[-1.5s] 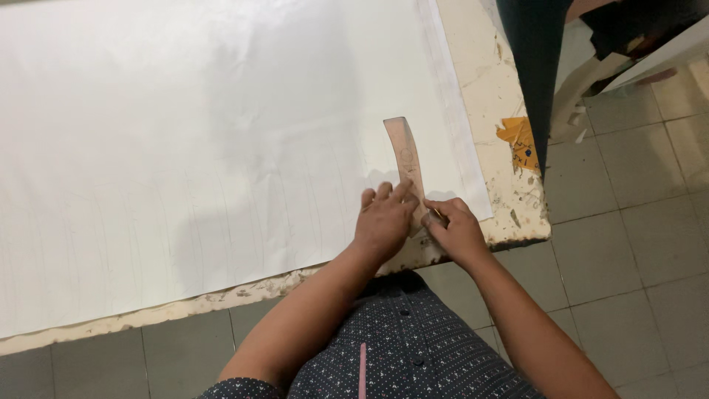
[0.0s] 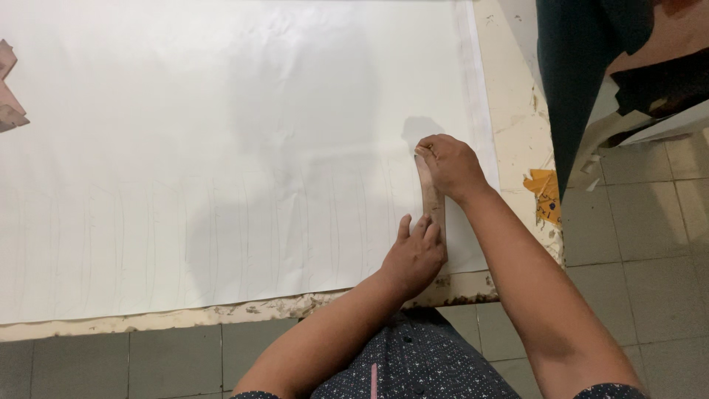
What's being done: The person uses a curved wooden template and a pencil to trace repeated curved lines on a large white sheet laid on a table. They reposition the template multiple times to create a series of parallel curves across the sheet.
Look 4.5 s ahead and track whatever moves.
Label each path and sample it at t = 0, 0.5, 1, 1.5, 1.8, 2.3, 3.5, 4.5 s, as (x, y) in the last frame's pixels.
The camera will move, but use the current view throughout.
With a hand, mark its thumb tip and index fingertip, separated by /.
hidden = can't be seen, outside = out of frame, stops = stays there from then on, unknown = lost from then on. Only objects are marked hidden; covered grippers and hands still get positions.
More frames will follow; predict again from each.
curved wooden template: (432, 203) (435, 207) (439, 215) (441, 219) (442, 220) (440, 220) (444, 222) (486, 223)
thin pencil: (424, 151) (450, 152) (463, 265) (452, 288) (445, 272) (441, 257) (453, 252) (480, 236)
left hand: (436, 253)/(432, 242) (438, 253)/(431, 246) (423, 250)/(431, 244) (424, 247)/(431, 232) (423, 239)/(428, 241) (421, 237)/(426, 244) (417, 239)/(418, 227) (436, 246)/(447, 222)
right hand: (420, 150)/(420, 149) (442, 151)/(445, 151) (461, 266)/(460, 262) (441, 285)/(441, 279) (442, 275)/(441, 268) (440, 259)/(442, 253) (459, 251)/(450, 246) (468, 242)/(474, 228)

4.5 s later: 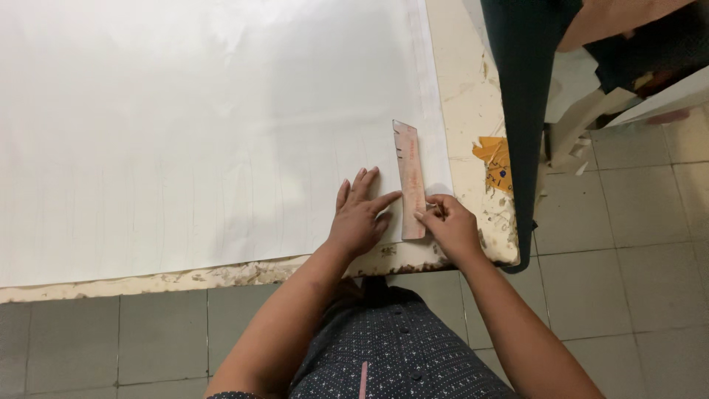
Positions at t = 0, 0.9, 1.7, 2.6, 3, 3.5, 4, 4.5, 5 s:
thin pencil: (433, 207) (439, 197) hidden hidden hidden (231, 225) hidden hidden hidden
left hand: (386, 217)/(398, 193) (226, 260)/(213, 242) outside outside outside (34, 204)/(29, 186) (104, 214)/(101, 191) (132, 226)/(134, 198) (139, 228)/(141, 199)
right hand: (420, 213)/(429, 201) (421, 196)/(434, 186) (208, 189)/(228, 177) (229, 214)/(246, 194) (225, 224)/(241, 209) (220, 227)/(234, 212) (213, 229)/(227, 216) (181, 228)/(190, 210) (224, 209)/(240, 191)

